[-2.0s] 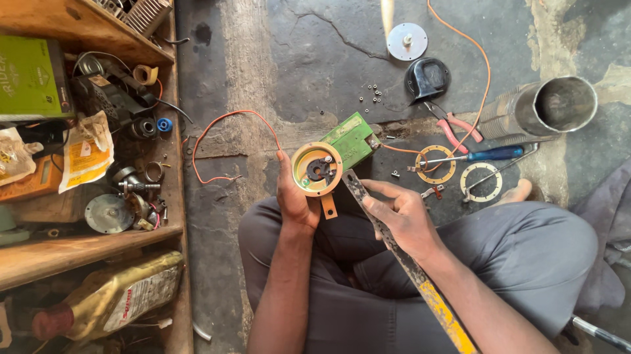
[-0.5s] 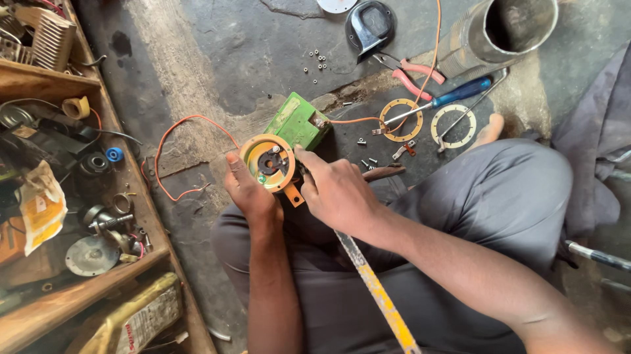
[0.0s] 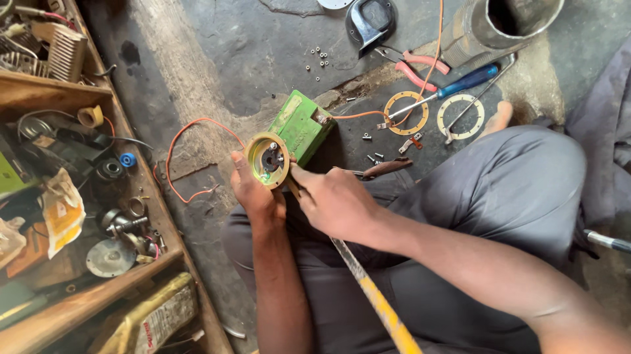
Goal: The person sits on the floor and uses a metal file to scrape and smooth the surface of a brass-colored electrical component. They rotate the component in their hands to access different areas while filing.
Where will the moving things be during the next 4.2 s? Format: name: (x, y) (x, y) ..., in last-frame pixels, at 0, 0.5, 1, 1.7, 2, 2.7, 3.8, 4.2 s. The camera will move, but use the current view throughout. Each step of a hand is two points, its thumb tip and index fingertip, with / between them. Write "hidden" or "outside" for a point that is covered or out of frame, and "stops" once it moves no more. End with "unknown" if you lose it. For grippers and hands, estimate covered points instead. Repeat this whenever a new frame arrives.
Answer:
round brass horn housing with bracket: (267, 160) (269, 160) (271, 160) (271, 161) (271, 160) (267, 157) (286, 141) (289, 136)
yellow and grey hacksaw blade (file): (353, 264) (353, 253) (335, 259) (343, 257) (339, 256) (345, 249) (366, 237) (370, 235)
left hand: (232, 152)/(264, 140) (233, 153)/(260, 139) (235, 153)/(259, 141) (236, 155)/(257, 143) (237, 155)/(259, 144) (233, 149)/(255, 138) (321, 155)/(281, 104) (307, 141)/(287, 103)
right hand: (302, 188)/(291, 162) (305, 171)/(298, 141) (300, 169)/(297, 135) (305, 168)/(298, 134) (300, 173)/(295, 139) (308, 160)/(304, 126) (316, 153)/(312, 119) (326, 156)/(315, 121)

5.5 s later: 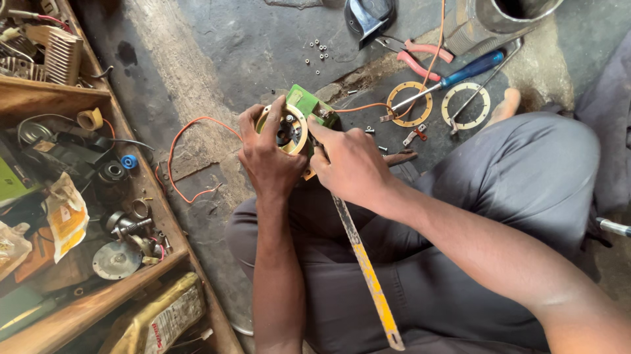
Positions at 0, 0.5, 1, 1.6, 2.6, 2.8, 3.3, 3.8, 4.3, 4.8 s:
yellow and grey hacksaw blade (file): (355, 239) (345, 236) (363, 237) (361, 236) (359, 234) (361, 241) (357, 239) (355, 236) (370, 233) (376, 235)
right hand: (315, 146)/(308, 114) (318, 143)/(313, 112) (328, 152)/(320, 120) (322, 148)/(312, 116) (322, 147)/(311, 116) (320, 146)/(310, 115) (322, 147)/(311, 115) (320, 148)/(310, 115) (325, 150)/(312, 116) (327, 154)/(317, 124)

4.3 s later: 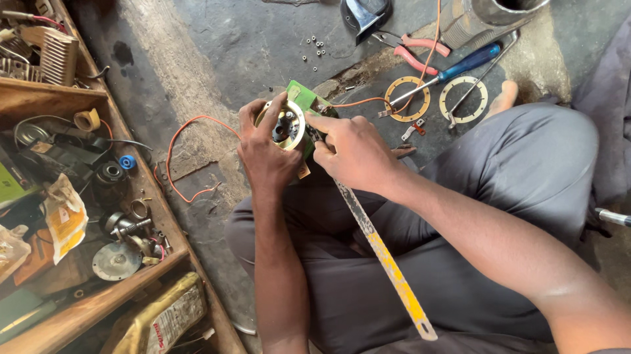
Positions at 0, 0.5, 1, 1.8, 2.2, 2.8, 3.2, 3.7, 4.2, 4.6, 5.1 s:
yellow and grey hacksaw blade (file): (367, 226) (373, 229) (370, 235) (356, 237) (362, 236) (354, 233) (367, 230) (353, 229) (352, 232) (353, 237) (348, 226)

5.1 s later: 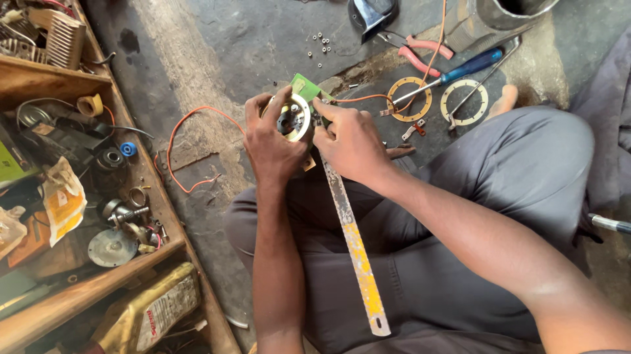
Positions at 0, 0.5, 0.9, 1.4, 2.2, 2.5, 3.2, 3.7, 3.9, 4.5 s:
yellow and grey hacksaw blade (file): (348, 220) (361, 218) (358, 206) (359, 205) (364, 206) (355, 182) (369, 181) (386, 176) (389, 171) (381, 185)
left hand: (307, 121)/(286, 87) (307, 122)/(282, 87) (308, 119)/(270, 92) (310, 121)/(272, 90) (311, 118)/(272, 90) (310, 117)/(265, 88) (311, 116)/(266, 84) stops
right hand: (320, 128)/(319, 96) (323, 138)/(314, 101) (323, 139)/(313, 100) (322, 137)/(309, 102) (322, 134)/(315, 95) (321, 123)/(319, 105) (330, 129)/(325, 96) (344, 125)/(333, 94) (352, 136)/(342, 105) (345, 139)/(331, 115)

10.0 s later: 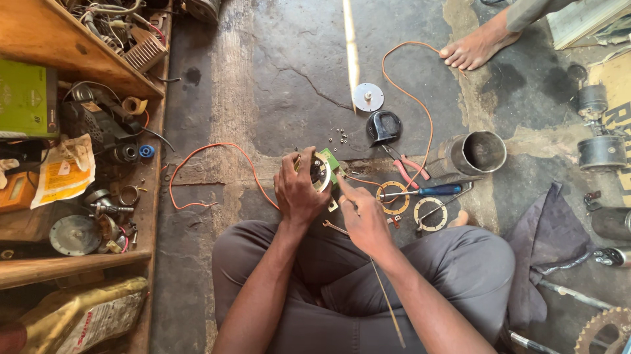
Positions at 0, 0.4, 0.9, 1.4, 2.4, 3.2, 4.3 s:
round brass horn housing with bracket: (319, 172) (318, 171) (318, 172) (320, 175) (319, 172) (319, 176) (307, 176)
yellow and grey hacksaw blade (file): (372, 260) (373, 260) (378, 258) (372, 264) (365, 260) (378, 252) (358, 261)
left hand: (331, 175)/(311, 147) (328, 175)/(310, 146) (329, 179)/(312, 146) (331, 176)/(312, 148) (331, 172)/(310, 147) (335, 180)/(319, 149) (317, 149)/(320, 156)
right hand: (345, 196)/(338, 170) (354, 200)/(348, 174) (356, 198)/(348, 174) (348, 199)/(341, 175) (348, 203)/(339, 179) (361, 198)/(356, 179) (332, 213)/(329, 204)

